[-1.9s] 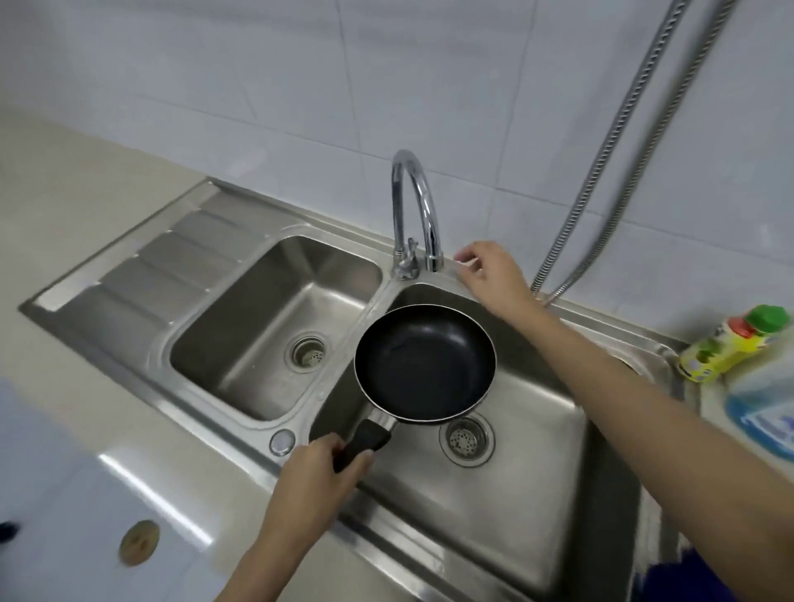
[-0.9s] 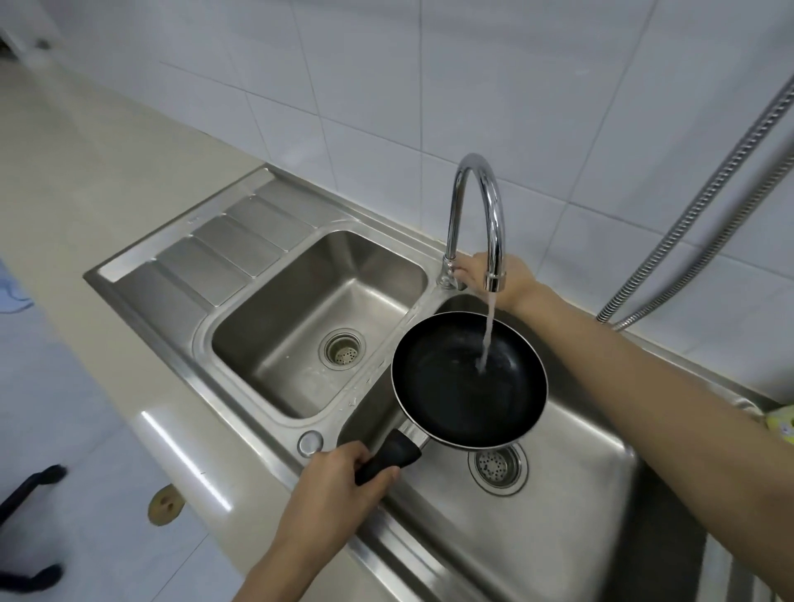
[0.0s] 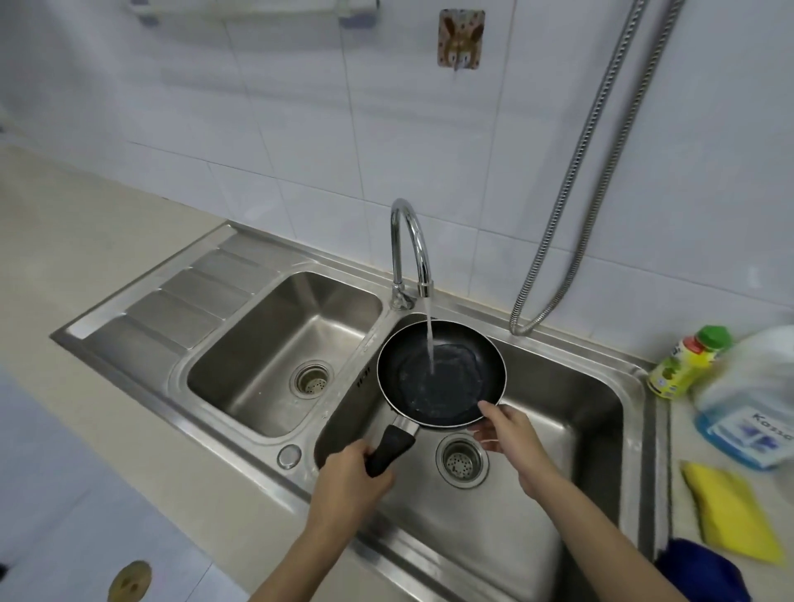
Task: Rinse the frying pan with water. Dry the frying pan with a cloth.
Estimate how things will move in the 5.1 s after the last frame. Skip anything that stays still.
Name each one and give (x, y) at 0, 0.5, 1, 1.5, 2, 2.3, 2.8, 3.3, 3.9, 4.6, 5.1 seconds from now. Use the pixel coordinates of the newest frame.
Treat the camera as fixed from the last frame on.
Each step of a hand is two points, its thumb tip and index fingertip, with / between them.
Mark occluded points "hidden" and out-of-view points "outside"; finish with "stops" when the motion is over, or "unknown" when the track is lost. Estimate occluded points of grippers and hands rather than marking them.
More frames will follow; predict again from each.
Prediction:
black frying pan: (442, 374) (421, 374) (424, 387) (413, 404) (448, 420) (411, 401) (412, 392) (429, 377) (495, 444) (548, 450) (565, 455)
dark blue cloth: (703, 573) (703, 573) (703, 573) (703, 573) (703, 573) (703, 573) (703, 573) (703, 573) (703, 573) (662, 563) (507, 428)
left hand: (390, 469)/(378, 471) (358, 446)/(347, 450) (381, 458)/(368, 480) (359, 461)/(365, 493) (400, 462)/(401, 491) (356, 457)/(344, 461) (354, 436)/(341, 442) (342, 428)/(331, 408) (382, 428)/(394, 416) (437, 463)/(423, 457) (431, 464)/(427, 457)
right hand: (479, 404)/(475, 416) (457, 406)/(450, 421) (428, 395)/(445, 361) (445, 364)/(458, 366) (439, 365)/(447, 359) (404, 298)/(408, 297) (404, 280)/(410, 287) (468, 342)/(476, 330) (615, 588)/(633, 558) (633, 560)/(696, 545) (487, 441)/(513, 384)

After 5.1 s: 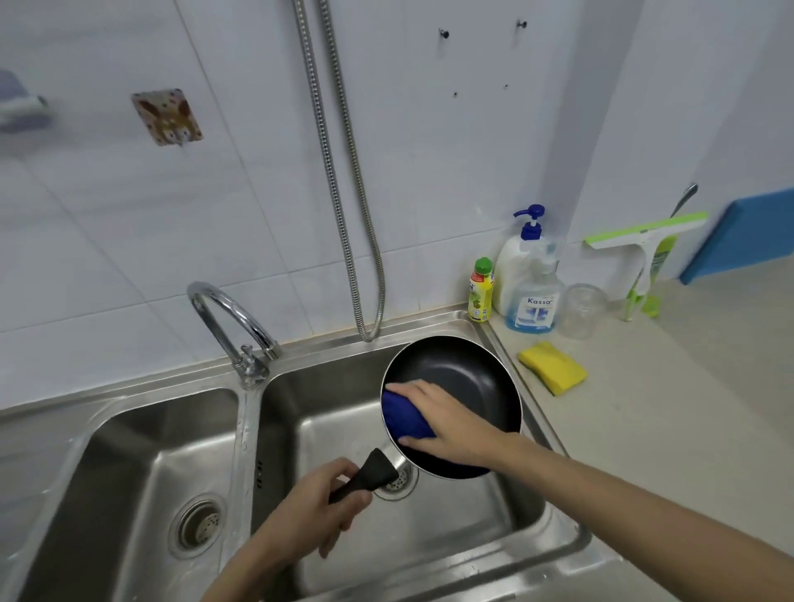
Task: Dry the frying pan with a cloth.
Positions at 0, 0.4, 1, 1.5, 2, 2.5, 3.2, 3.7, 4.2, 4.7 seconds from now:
black frying pan: (452, 403) (403, 412) (411, 373) (395, 338) (447, 359) (434, 350) (423, 343) (429, 358) (392, 328) (422, 323)
dark blue cloth: (404, 417) (379, 369) (403, 418) (428, 347) (410, 338) (393, 363) (412, 386) (447, 355) (463, 351) (410, 321)
left hand: (368, 496)/(362, 494) (349, 507)/(338, 500) (352, 453)/(346, 472) (343, 414)/(331, 429) (381, 439)/(375, 448) (378, 431)/(375, 438) (376, 425)/(367, 433) (377, 444)/(371, 444) (374, 430)/(360, 416) (387, 425)/(394, 448)
right hand: (397, 439)/(388, 380) (390, 395)/(365, 354) (393, 416)/(385, 399) (436, 350)/(438, 333) (414, 333)/(417, 304) (395, 349)/(387, 347) (405, 375)/(399, 369) (451, 351)/(447, 327) (479, 321)/(484, 300) (406, 352)/(405, 302)

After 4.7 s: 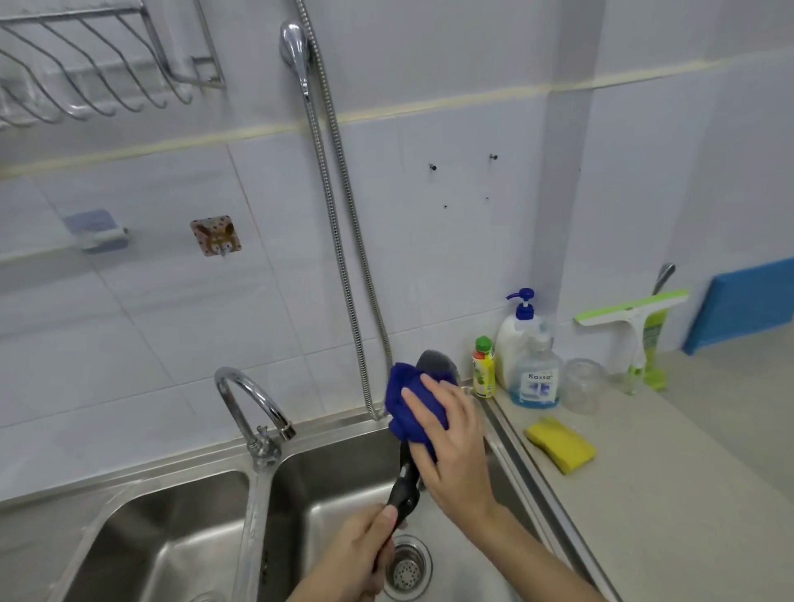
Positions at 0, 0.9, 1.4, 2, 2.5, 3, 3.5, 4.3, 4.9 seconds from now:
black frying pan: (428, 403) (422, 389) (422, 337) (424, 386) (388, 344) (411, 381) (437, 396) (462, 390) (449, 410)
dark blue cloth: (416, 402) (477, 360) (442, 357) (405, 301) (451, 362) (355, 330) (496, 368) (412, 403) (429, 461)
left hand: (396, 505)/(404, 531) (388, 505)/(389, 533) (412, 451)/(420, 479) (385, 479)/(394, 511) (379, 433)/(390, 459) (393, 455)/(401, 480) (403, 500)/(408, 528) (381, 485)/(369, 476) (368, 510)/(365, 501)
right hand: (413, 431)/(410, 385) (472, 311)/(471, 311) (425, 371)/(444, 334) (387, 297)/(398, 297) (455, 335)/(470, 329) (347, 335)/(352, 312) (456, 310)/(460, 327) (399, 420)/(405, 394) (413, 467)/(415, 450)

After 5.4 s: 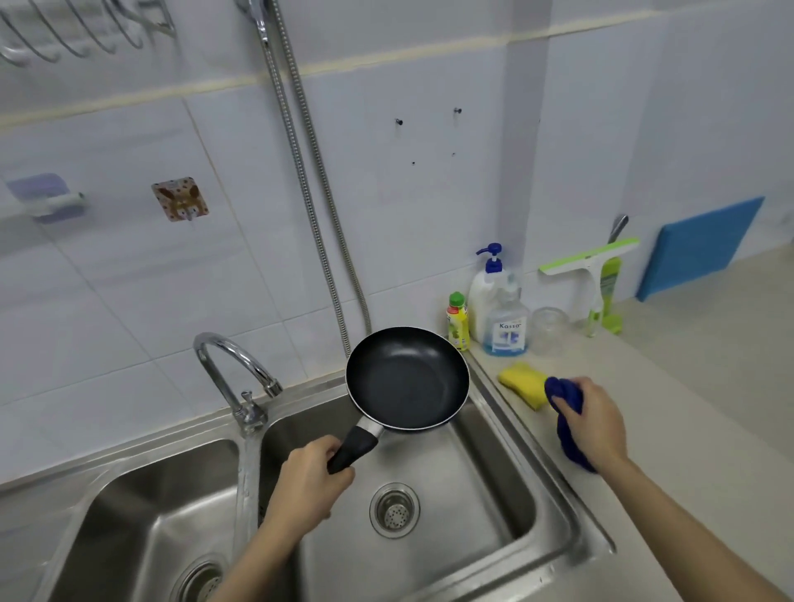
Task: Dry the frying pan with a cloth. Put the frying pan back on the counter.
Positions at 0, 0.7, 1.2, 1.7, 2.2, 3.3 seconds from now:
black frying pan: (407, 379) (580, 377) outside outside outside outside
dark blue cloth: (568, 416) (606, 464) (606, 464) hidden hidden hidden
left hand: (347, 469)/(346, 464) (476, 487)/(474, 466) outside outside outside outside
right hand: (555, 402)/(566, 394) (658, 443)/(653, 469) outside outside outside outside

